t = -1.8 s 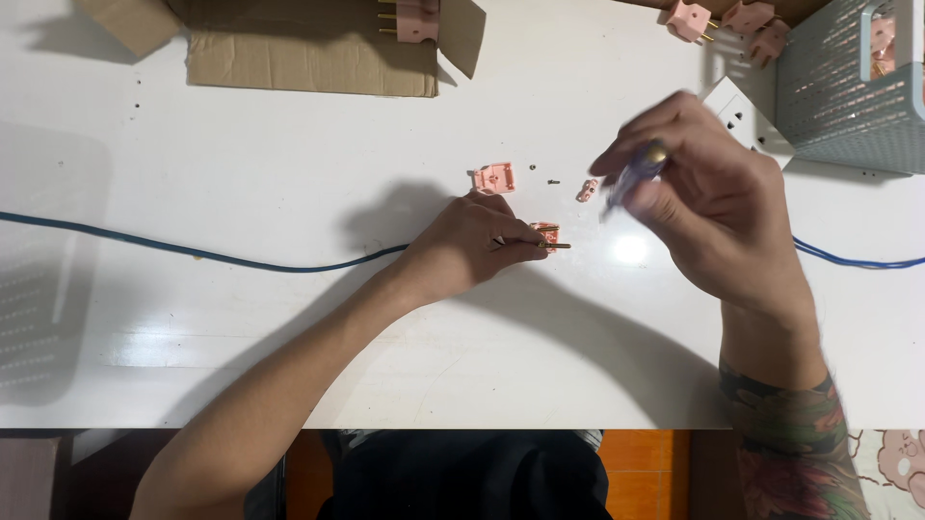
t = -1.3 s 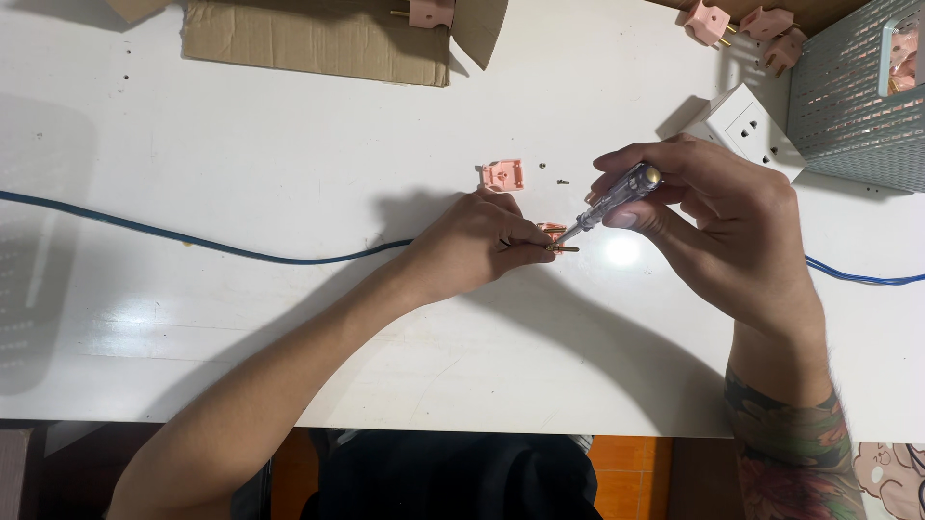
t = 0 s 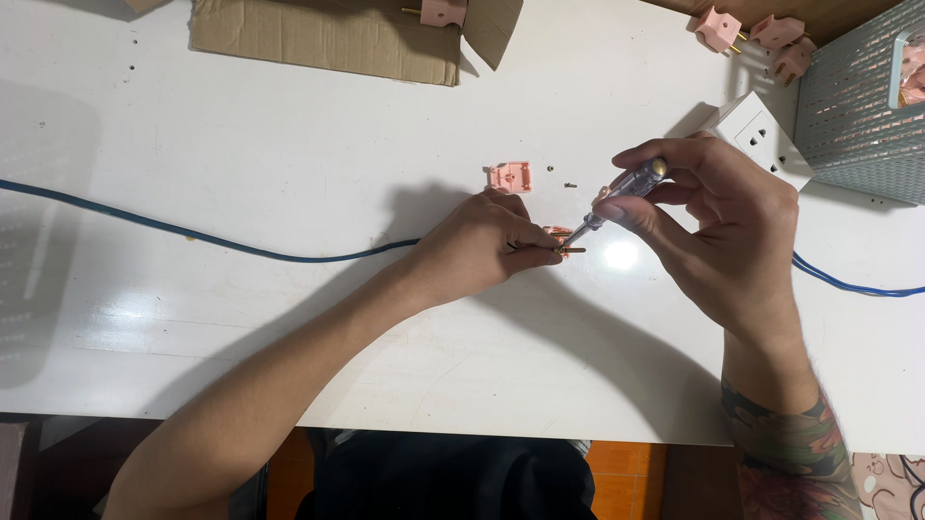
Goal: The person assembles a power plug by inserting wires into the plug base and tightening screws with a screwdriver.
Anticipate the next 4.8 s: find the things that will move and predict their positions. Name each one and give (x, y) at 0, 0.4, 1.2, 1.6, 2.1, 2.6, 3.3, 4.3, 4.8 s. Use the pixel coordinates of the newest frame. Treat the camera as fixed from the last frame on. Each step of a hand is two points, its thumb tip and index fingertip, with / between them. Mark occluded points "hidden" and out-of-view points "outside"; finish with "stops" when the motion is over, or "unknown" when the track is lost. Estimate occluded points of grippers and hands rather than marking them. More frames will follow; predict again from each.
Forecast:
clear-handled tester screwdriver: (614, 201) (598, 212) (597, 228) (599, 231) (601, 230) (611, 242) (613, 242) (686, 215) (643, 230)
dark blue power cable: (211, 240) (210, 241) (211, 240) (212, 239) (212, 239) (202, 239) (162, 232) (201, 233) (235, 223)
right hand: (604, 209)/(630, 159) (619, 208)/(598, 165) (615, 236)/(591, 209) (630, 230)/(593, 212) (596, 230)/(603, 210) (617, 258)/(580, 209) (609, 254)/(591, 208) (671, 219)/(641, 181) (580, 255)/(584, 244)

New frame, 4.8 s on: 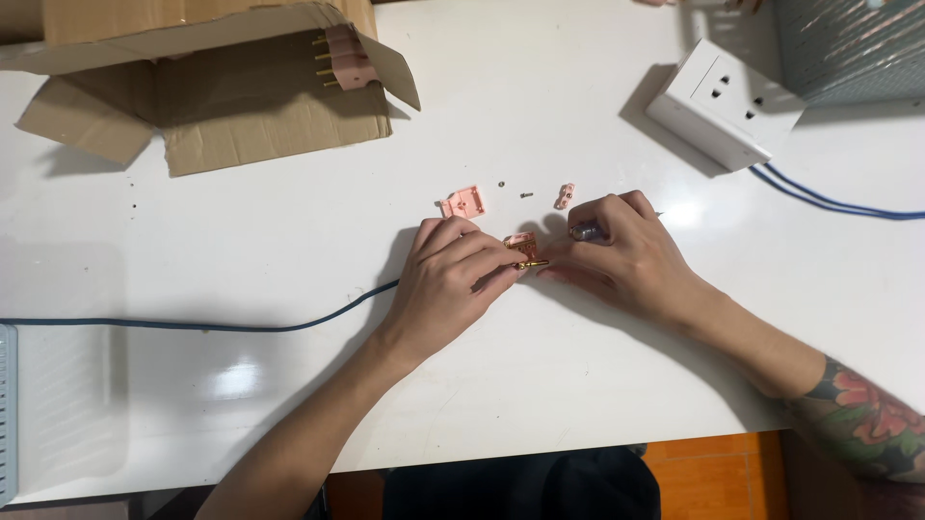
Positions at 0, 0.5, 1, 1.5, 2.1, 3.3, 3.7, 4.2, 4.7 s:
clear-handled tester screwdriver: (596, 228) (611, 229) (614, 232) (614, 232) (684, 215) (623, 182) stops
dark blue power cable: (205, 326) (234, 305) (247, 302) (247, 300) (253, 299) (231, 315) (243, 304) (248, 302) (249, 291)
left hand: (518, 263)/(520, 257) (516, 263)/(525, 236) (511, 261)/(524, 251) (509, 260)/(529, 258) (491, 245)/(521, 255) (501, 260)/(514, 266) (504, 255)/(517, 262) stops
right hand: (546, 265)/(546, 253) (562, 249)/(564, 246) (562, 247)/(578, 254) (572, 246)/(579, 258) (674, 199)/(702, 162) (537, 250)/(533, 235) (545, 243)/(541, 239) (541, 244)/(537, 239) (553, 242)/(541, 244)

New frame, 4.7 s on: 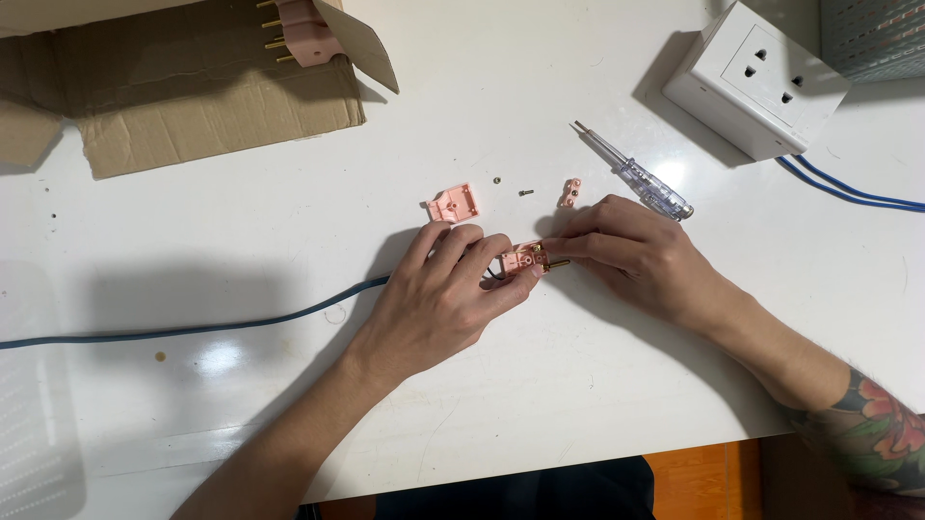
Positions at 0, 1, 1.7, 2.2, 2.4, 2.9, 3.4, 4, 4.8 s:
dark blue power cable: (198, 329) (175, 340) (157, 346) (151, 347) (152, 347) (155, 349) (149, 352) (149, 345) (155, 340)
left hand: (507, 266)/(521, 270) (499, 272)/(531, 270) (504, 286)/(497, 256) (499, 269)/(498, 253) (499, 273)/(497, 254) (495, 269)/(492, 266) (499, 274)/(490, 269) (486, 260)/(503, 266) (478, 261)/(501, 265)
right hand: (559, 248)/(546, 252) (537, 266)/(524, 249) (539, 267)/(538, 260) (536, 268)/(536, 261) (539, 268)/(536, 261) (535, 270)/(535, 263) stops

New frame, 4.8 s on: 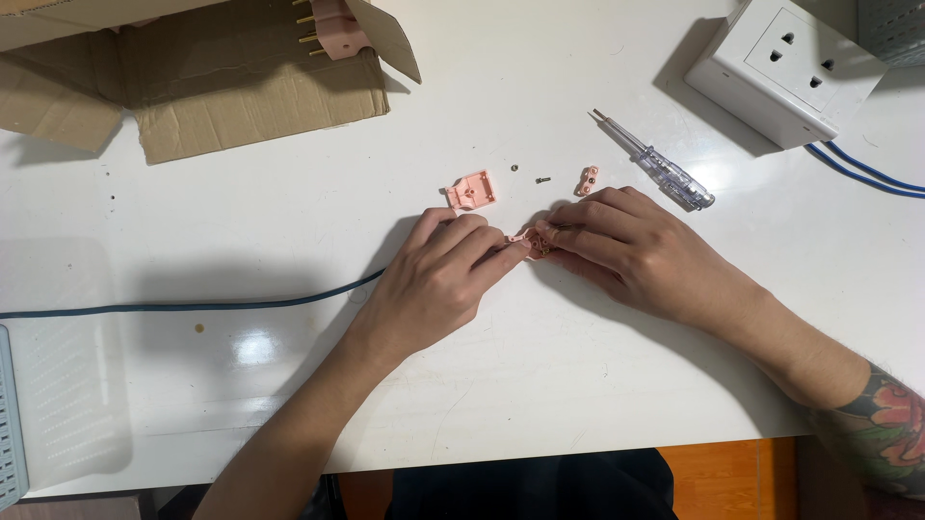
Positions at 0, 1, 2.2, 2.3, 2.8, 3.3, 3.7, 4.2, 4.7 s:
small pink retaining clamp: (587, 181) (587, 181) (587, 181) (587, 181) (587, 181) (596, 179) (555, 242) (544, 247) (549, 248)
dark blue power cable: (197, 306) (144, 331) (155, 343) (154, 346) (154, 354) (149, 344) (182, 322) (216, 308) (218, 307)
left hand: (494, 247)/(516, 250) (500, 262)/(506, 264) (523, 263)/(520, 251) (523, 262)/(525, 247) (531, 280)/(527, 277) (531, 268)/(524, 271) (520, 262)/(510, 275) (516, 262)/(520, 263) (516, 263)/(515, 266)
right hand: (544, 254)/(544, 245) (546, 261)/(546, 252) (553, 266)/(543, 252) (554, 266)/(544, 253) (560, 261)/(549, 238) (589, 192)/(603, 170) (560, 257)/(554, 230) (543, 267)/(541, 235) (549, 270)/(552, 236)

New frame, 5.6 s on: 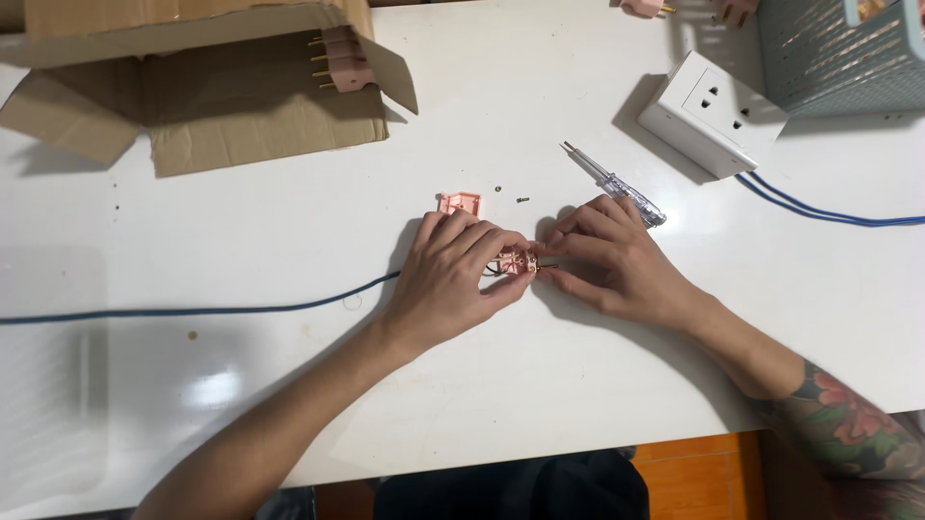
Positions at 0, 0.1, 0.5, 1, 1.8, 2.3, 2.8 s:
clear-handled tester screwdriver: (614, 185) (614, 185) (614, 185) (617, 193) (607, 241) (593, 257) (585, 258)
pink plug base with brass pins: (516, 263) (520, 264) (520, 254) (522, 240) (518, 261) stops
small pink retaining clamp: (530, 263) (535, 264) (531, 249) (526, 233) hidden hidden hidden
dark blue power cable: (204, 311) (221, 303) (272, 276) (298, 261) (233, 314) (248, 311) (258, 313)
left hand: (534, 271)/(526, 246) (535, 276)/(527, 249) (530, 253)/(525, 237) (524, 243)/(519, 231) (523, 269)/(505, 253) (516, 267)/(503, 254) (515, 265)/(503, 256)
right hand: (542, 277)/(545, 260) (550, 277)/(546, 267) (581, 259)/(539, 248) (629, 207)/(642, 187) (645, 247)/(624, 210) (602, 272)/(639, 242) (589, 272)/(622, 244)

